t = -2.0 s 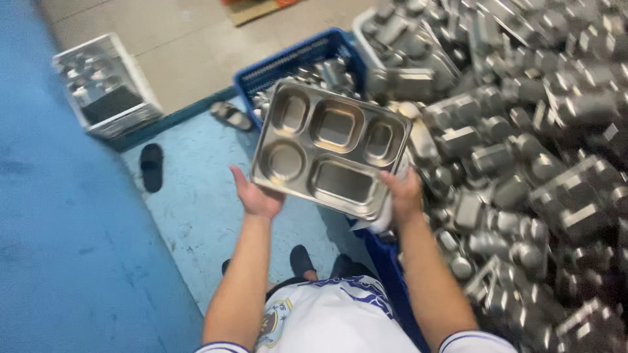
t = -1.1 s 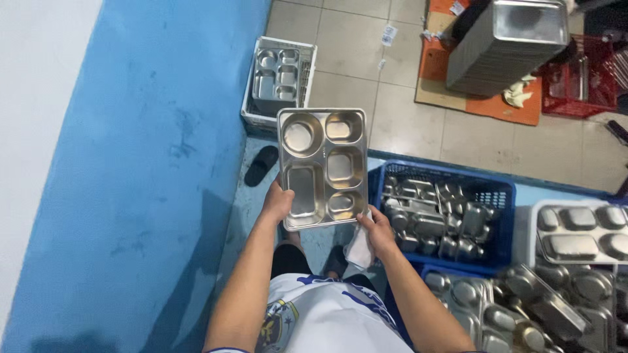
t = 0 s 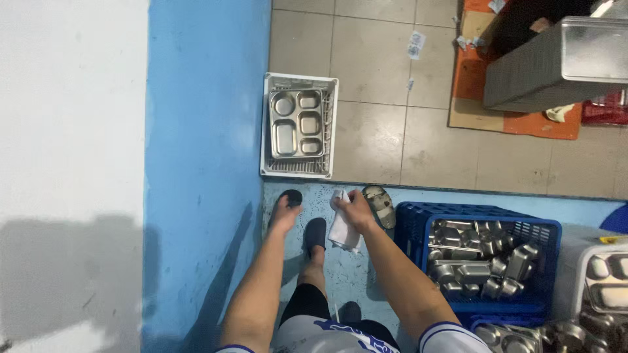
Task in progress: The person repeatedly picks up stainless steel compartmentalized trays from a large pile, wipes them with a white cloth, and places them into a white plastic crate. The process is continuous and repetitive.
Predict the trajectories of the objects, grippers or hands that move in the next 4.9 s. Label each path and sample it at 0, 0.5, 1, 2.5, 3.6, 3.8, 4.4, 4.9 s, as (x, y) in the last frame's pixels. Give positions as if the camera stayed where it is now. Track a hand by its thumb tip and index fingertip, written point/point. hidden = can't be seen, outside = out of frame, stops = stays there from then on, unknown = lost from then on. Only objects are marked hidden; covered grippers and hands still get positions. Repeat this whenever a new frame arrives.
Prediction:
white cloth: (343, 226) (412, 241) outside outside outside outside outside outside
left hand: (303, 208)/(287, 196) (416, 248)/(413, 239) outside outside outside outside outside outside
right hand: (335, 199)/(344, 197) (426, 247)/(421, 239) outside outside outside outside outside outside

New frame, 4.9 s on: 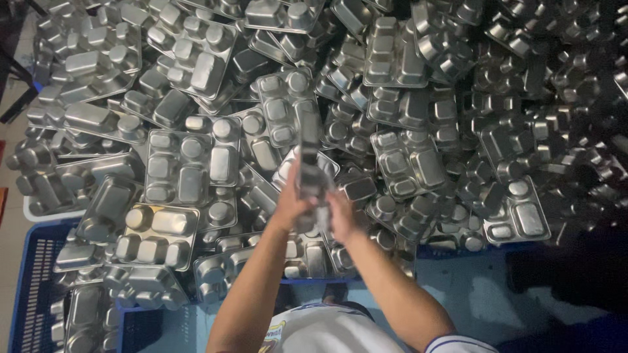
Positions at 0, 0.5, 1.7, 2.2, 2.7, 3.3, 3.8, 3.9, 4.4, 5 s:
white cloth: (320, 201) (325, 198) (360, 198) (352, 162) (382, 185) (338, 216) (364, 185) (366, 184) (379, 170) (311, 201)
steel compartment tray: (310, 167) (306, 173) (305, 179) (331, 183) (326, 201) (314, 162) (313, 163) (314, 163) (318, 167) (330, 178)
left hand: (311, 203)/(303, 156) (293, 191)/(304, 179) (254, 189)/(276, 172) (309, 211)/(325, 192) (273, 206)/(297, 185) (328, 205)/(314, 156) (336, 238)/(333, 181) (333, 236)/(320, 181) (263, 191)/(283, 177) (277, 187)/(293, 182)
right hand: (329, 192)/(321, 188) (323, 195)/(317, 193) (364, 195)/(364, 192) (368, 165)/(357, 156) (380, 142)/(362, 143) (354, 185)/(328, 185) (349, 184)/(354, 184) (354, 184)/(357, 181) (367, 167)/(380, 164) (288, 232)/(294, 200)

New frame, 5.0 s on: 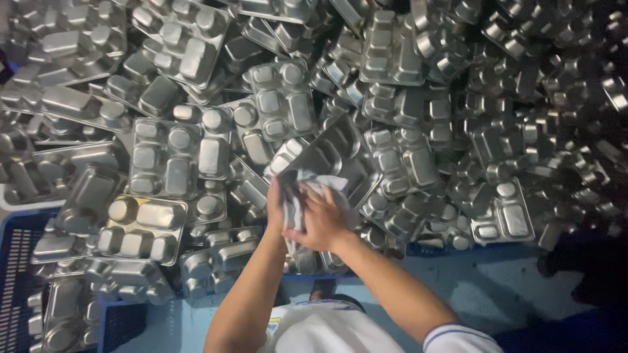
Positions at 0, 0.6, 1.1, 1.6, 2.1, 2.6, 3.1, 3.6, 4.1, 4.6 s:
white cloth: (309, 196) (304, 238) (331, 199) (356, 176) (348, 178) (332, 189) (312, 210) (204, 306) outside outside
steel compartment tray: (329, 172) (326, 171) (308, 159) (312, 180) (325, 202) (315, 217) (254, 276) (127, 342) outside outside
left hand: (273, 180)/(290, 175) (284, 188)/(293, 166) (244, 177)/(266, 163) (256, 182)/(279, 173) (283, 188)/(294, 174) (270, 202)/(282, 185) (184, 262)/(210, 236) outside outside outside
right hand: (285, 228)/(291, 195) (298, 230)/(296, 219) (351, 188)/(339, 182) (349, 177)/(359, 157) (331, 192)/(328, 179) (358, 183)/(358, 171) (309, 215)/(308, 196) (193, 299)/(194, 283) outside outside

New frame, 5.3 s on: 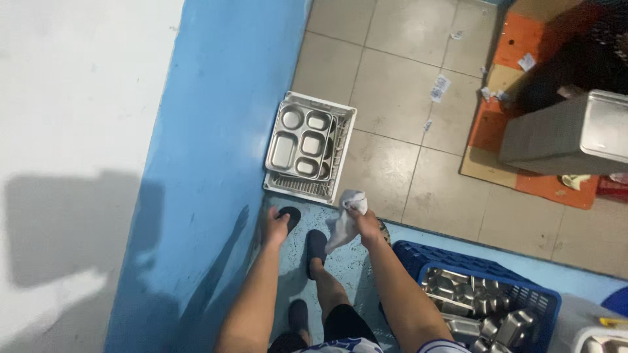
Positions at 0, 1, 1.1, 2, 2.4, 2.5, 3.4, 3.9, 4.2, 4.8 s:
white cloth: (346, 218) outside outside outside outside outside outside outside outside outside
left hand: (290, 213)/(275, 204) outside outside outside outside outside outside outside outside outside
right hand: (350, 210)/(348, 207) outside outside outside outside outside outside outside outside outside

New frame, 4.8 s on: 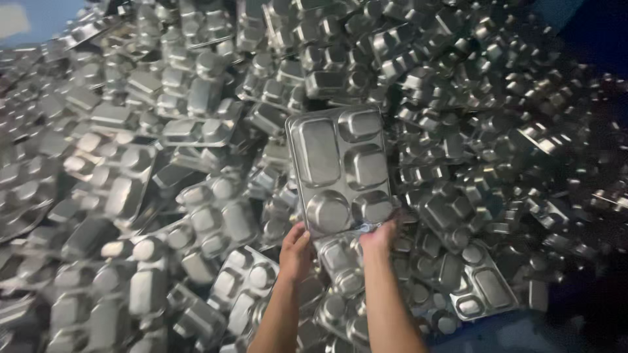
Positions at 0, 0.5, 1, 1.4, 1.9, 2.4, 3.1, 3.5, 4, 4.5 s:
white cloth: (373, 227) (303, 309) outside (333, 345) outside outside outside outside outside outside
steel compartment tray: (341, 172) (297, 219) (262, 249) (257, 351) outside outside outside outside outside hidden
left hand: (305, 228)/(315, 225) (291, 314)/(288, 293) (151, 338)/(181, 311) outside/(153, 352) outside outside unknown
right hand: (396, 209)/(383, 199) (301, 283)/(303, 269) (271, 334)/(288, 326) (315, 322)/(315, 301) outside outside outside outside outside outside

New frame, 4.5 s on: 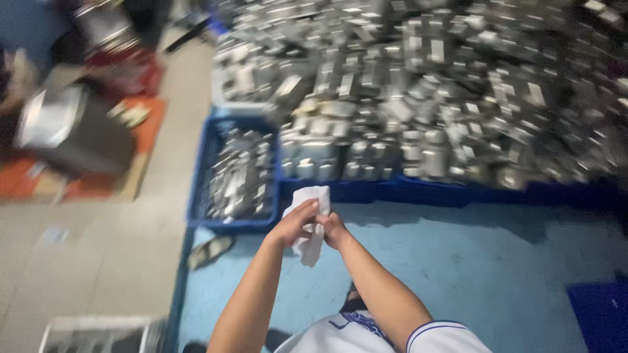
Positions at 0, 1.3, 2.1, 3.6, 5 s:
white cloth: (308, 222) (526, 100) (501, 66) (448, 181) (526, 147)
steel compartment tray: outside outside (519, 12) (533, 80) (554, 87)
left hand: (312, 205)/(316, 202) (508, 86)/(498, 81) (490, 73)/(479, 74) (481, 89)/(483, 88) (480, 107)/(489, 104)
right hand: (314, 219)/(308, 208) (547, 96)/(533, 91) (519, 55)/(512, 52) (495, 146)/(475, 151) (535, 138)/(527, 138)

